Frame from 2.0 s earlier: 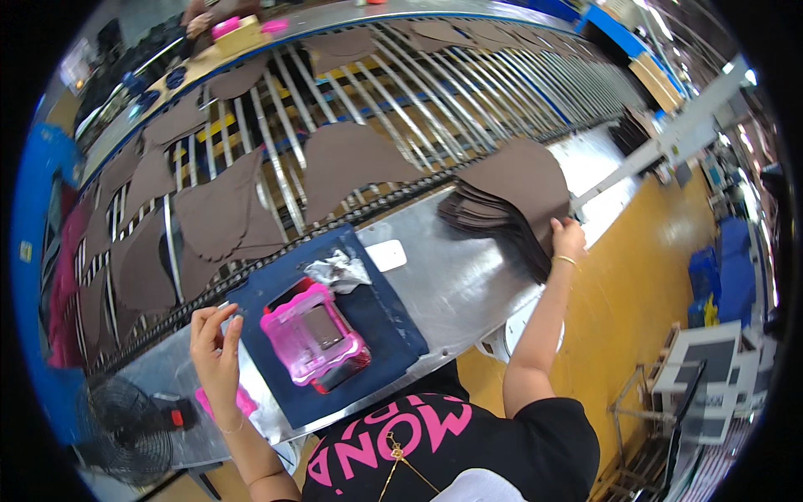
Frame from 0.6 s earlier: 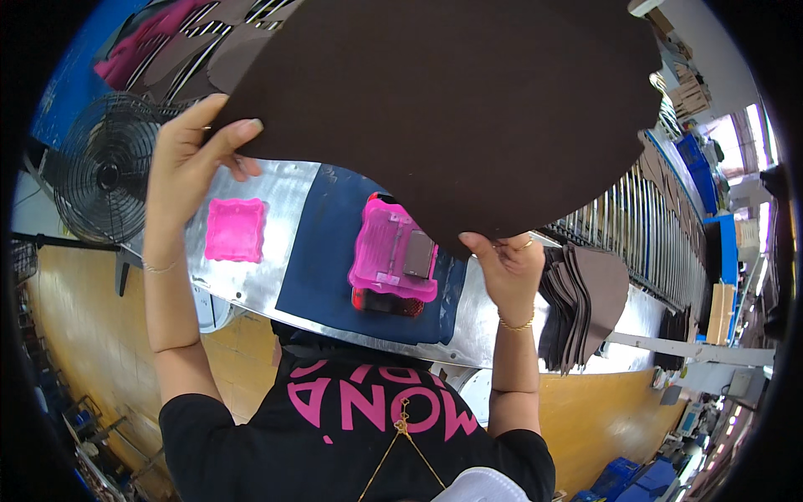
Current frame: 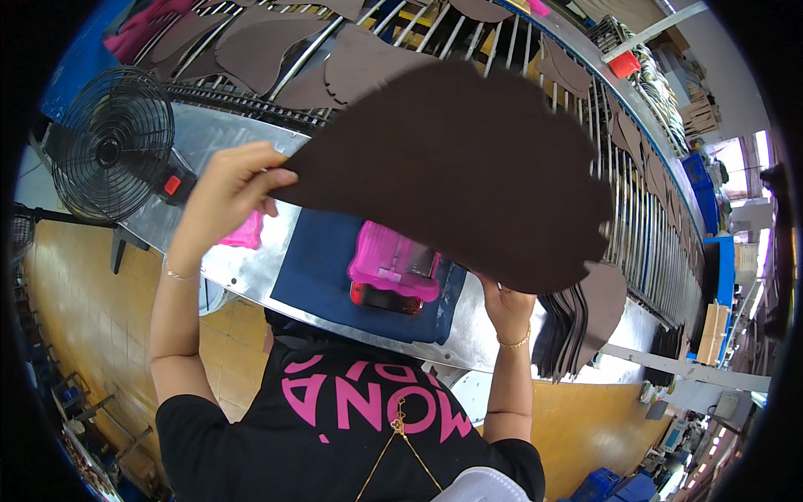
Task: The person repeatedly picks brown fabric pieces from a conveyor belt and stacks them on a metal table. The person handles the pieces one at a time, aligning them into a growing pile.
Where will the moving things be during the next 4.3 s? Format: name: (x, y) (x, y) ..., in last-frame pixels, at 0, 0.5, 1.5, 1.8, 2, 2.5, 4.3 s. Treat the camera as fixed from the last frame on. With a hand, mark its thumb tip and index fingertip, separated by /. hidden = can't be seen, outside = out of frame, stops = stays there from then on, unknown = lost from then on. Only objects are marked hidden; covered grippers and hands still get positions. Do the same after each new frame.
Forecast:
brown scalloped fabric piece: (458, 169) (566, 321) (479, 126) (471, 123) stops
brown scalloped fabric piece: (604, 301) (604, 301) (604, 301) (604, 301) (597, 293) (592, 292) (441, 219)
left hand: (285, 176)/(282, 176) (437, 263)/(443, 257) (287, 123)/(284, 93) (309, 124)/(309, 92) (323, 123)/(326, 92) (323, 137)/(327, 102) (298, 194)/(294, 189)
right hand: (477, 265)/(482, 262) (559, 353)/(562, 352) (503, 153)/(509, 153) (592, 248)/(593, 246) (596, 334)/(603, 348) (582, 334)/(590, 349) (483, 280)/(480, 270)

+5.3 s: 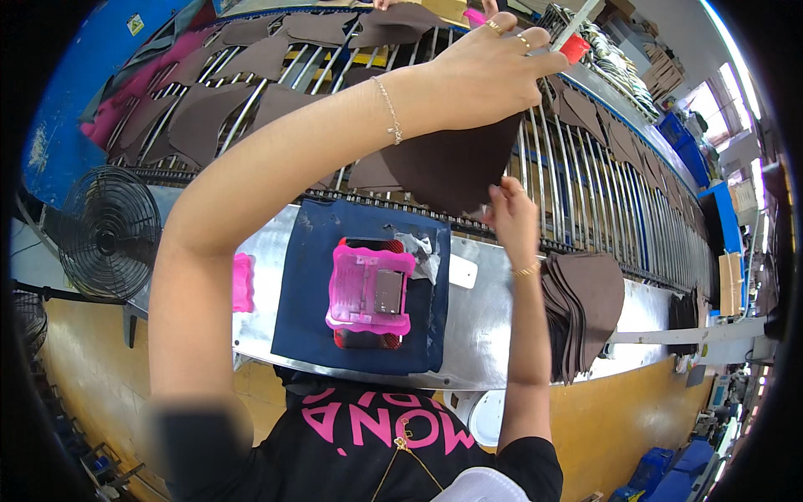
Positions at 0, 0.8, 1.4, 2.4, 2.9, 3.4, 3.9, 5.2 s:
brown scalloped fabric piece: (454, 157) (405, 135) stops
brown scalloped fabric piece: (595, 289) (595, 289) (595, 290) (352, 158) (391, 245) (542, 343) (384, 45) (370, 33)
left hand: (522, 99)/(522, 96) (317, 173)/(319, 118) (332, 196)/(331, 149) (199, 207)/(205, 203) (256, 260)/(254, 259) (408, 297)/(405, 292) (261, 209)/(258, 184) (253, 212)/(253, 194)
right hand: (494, 191)/(495, 184) (476, 173)/(486, 184) (592, 336)/(601, 345) (417, 269)/(429, 253) (461, 297)/(461, 288) (600, 357)/(600, 350) (452, 94)/(455, 88) (515, 142)/(521, 132)

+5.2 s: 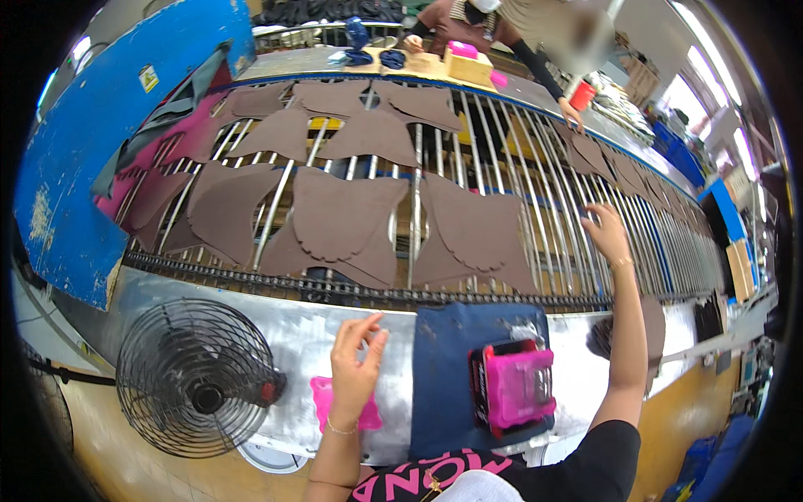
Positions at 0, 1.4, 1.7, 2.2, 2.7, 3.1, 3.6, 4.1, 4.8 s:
brown scalloped fabric piece: (652, 329) (677, 278) (578, 252) (516, 312) (624, 376) (638, 328) (479, 223) (467, 230) (489, 247)
brown scalloped fabric piece: hidden (660, 346) (660, 346) (660, 346) (660, 346) (649, 335) (640, 327) (642, 329) (660, 328)
left hand: (383, 335)/(379, 316) (507, 334)/(506, 305) (479, 342)/(474, 331) (399, 398)/(394, 397) (540, 388)/(542, 382) (635, 322)/(622, 307) (448, 243)/(443, 229) (440, 239)/(412, 223) (489, 283)/(476, 252)
right hand: (583, 222)/(586, 211) (687, 339)/(690, 325) (616, 342)/(619, 324) (552, 370)/(557, 366) (629, 381)/(629, 378) (685, 348)/(682, 343) (646, 374)/(652, 376) (643, 375)/(647, 378) (662, 362)/(663, 356)

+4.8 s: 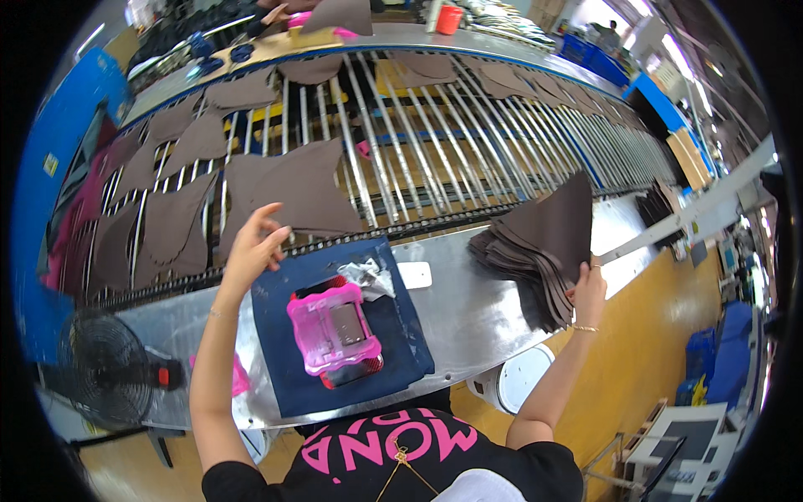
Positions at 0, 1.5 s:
brown scalloped fabric piece: (556, 226) (466, 294)
left hand: (287, 230)/(277, 204) (327, 329)/(328, 319)
right hand: (584, 267)/(586, 260) (497, 305)/(500, 297)

